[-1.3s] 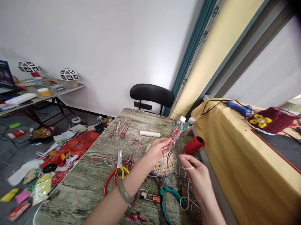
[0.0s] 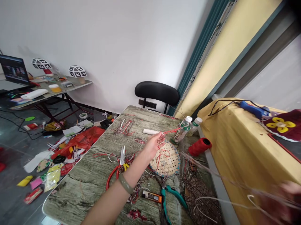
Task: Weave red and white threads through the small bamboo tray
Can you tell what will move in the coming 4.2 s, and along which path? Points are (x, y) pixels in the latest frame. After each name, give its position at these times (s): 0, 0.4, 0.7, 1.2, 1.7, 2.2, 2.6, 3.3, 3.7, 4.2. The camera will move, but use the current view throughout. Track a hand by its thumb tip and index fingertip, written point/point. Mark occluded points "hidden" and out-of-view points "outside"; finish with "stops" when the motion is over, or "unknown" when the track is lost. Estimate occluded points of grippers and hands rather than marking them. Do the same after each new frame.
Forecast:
bunch of red, white and brown threads: (163, 152) (160, 152) (157, 153) (160, 154) (156, 147) (164, 146) (166, 146) (154, 143) (154, 145) (154, 146)
clump of brown threads: (202, 200) (202, 200) (202, 200) (202, 200) (202, 200) (202, 200) (202, 200) (202, 200) (202, 200) (196, 211)
left hand: (162, 133)/(162, 134) (163, 134)/(164, 135) (166, 137)/(167, 138) (162, 135)/(164, 136) (161, 136)/(162, 138) (163, 136)/(164, 137) (169, 137)/(167, 140) (166, 131)/(165, 134) (166, 134)/(165, 137) (166, 136)/(166, 138)

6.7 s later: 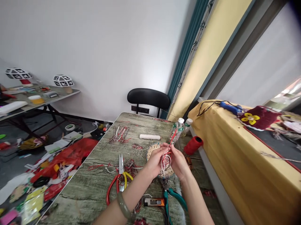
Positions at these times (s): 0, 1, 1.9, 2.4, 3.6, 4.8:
red and yellow handled scissors: (121, 174) (121, 174) (121, 177) (106, 167) (164, 145) (150, 158)
bunch of red, white and brown threads: (165, 162) (140, 196) (126, 181) stops
short red thread strand: (174, 137) (178, 142) (179, 144) (177, 143) (177, 139) (175, 139)
left hand: (170, 149)/(170, 149) (145, 149)/(149, 148) (107, 186)/(108, 185) (90, 182)/(87, 175) (150, 147)/(156, 145) (151, 154)/(152, 156)
right hand: (172, 143)/(167, 144) (179, 154)/(174, 153) (179, 155)/(175, 154) (175, 154)/(173, 154) (176, 145)/(175, 152) (161, 153)/(160, 155)

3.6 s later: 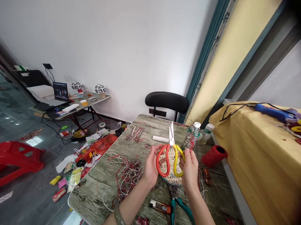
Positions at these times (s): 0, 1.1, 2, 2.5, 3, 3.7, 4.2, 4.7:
red and yellow handled scissors: (171, 146) (159, 159) (205, 189) (193, 176) (183, 165) (186, 153) (183, 153) (173, 164)
short red thread strand: (189, 143) (187, 144) (189, 142) (179, 143) (178, 139) (174, 139) (173, 141) (153, 152)
left hand: (156, 146)/(163, 146) (159, 155)/(161, 158) (191, 147)/(185, 142) (178, 146)/(178, 148) (175, 141)/(174, 142) (178, 140)/(175, 140) (177, 144)/(175, 143) (158, 150)/(158, 149)
right hand: (185, 148)/(184, 156) (170, 156)/(169, 158) (194, 190)/(194, 192) unknown

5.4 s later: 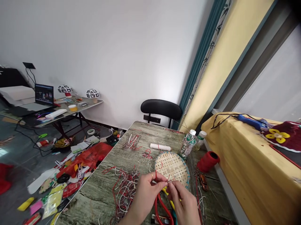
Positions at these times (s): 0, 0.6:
left hand: (165, 182)/(166, 182) (144, 169)/(147, 165)
right hand: (171, 185)/(168, 191) (187, 171)/(187, 171)

